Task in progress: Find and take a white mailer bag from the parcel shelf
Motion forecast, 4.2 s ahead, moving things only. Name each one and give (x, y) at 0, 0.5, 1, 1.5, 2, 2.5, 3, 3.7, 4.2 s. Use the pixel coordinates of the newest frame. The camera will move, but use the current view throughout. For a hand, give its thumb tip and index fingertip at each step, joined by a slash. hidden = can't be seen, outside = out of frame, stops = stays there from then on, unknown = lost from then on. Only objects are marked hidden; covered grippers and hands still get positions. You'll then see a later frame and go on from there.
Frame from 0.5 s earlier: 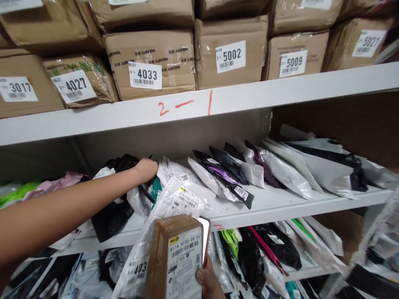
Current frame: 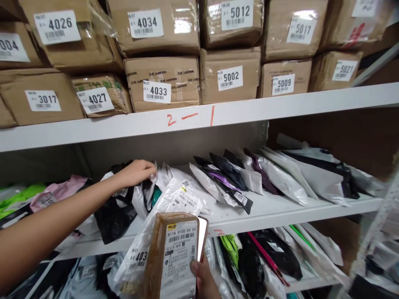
white mailer bag labeled 4024: (153, 174) (162, 246) outside hidden hidden hidden hidden hidden hidden
small taped brown cardboard box: (173, 256) outside outside hidden hidden hidden hidden hidden hidden
long white mailer with yellow-marked label: (163, 218) (256, 272) outside hidden hidden hidden hidden hidden hidden
smartphone with lit screen: (201, 241) outside hidden hidden hidden hidden hidden hidden hidden
left hand: (156, 169)/(155, 175) (150, 230)/(158, 217) outside unknown

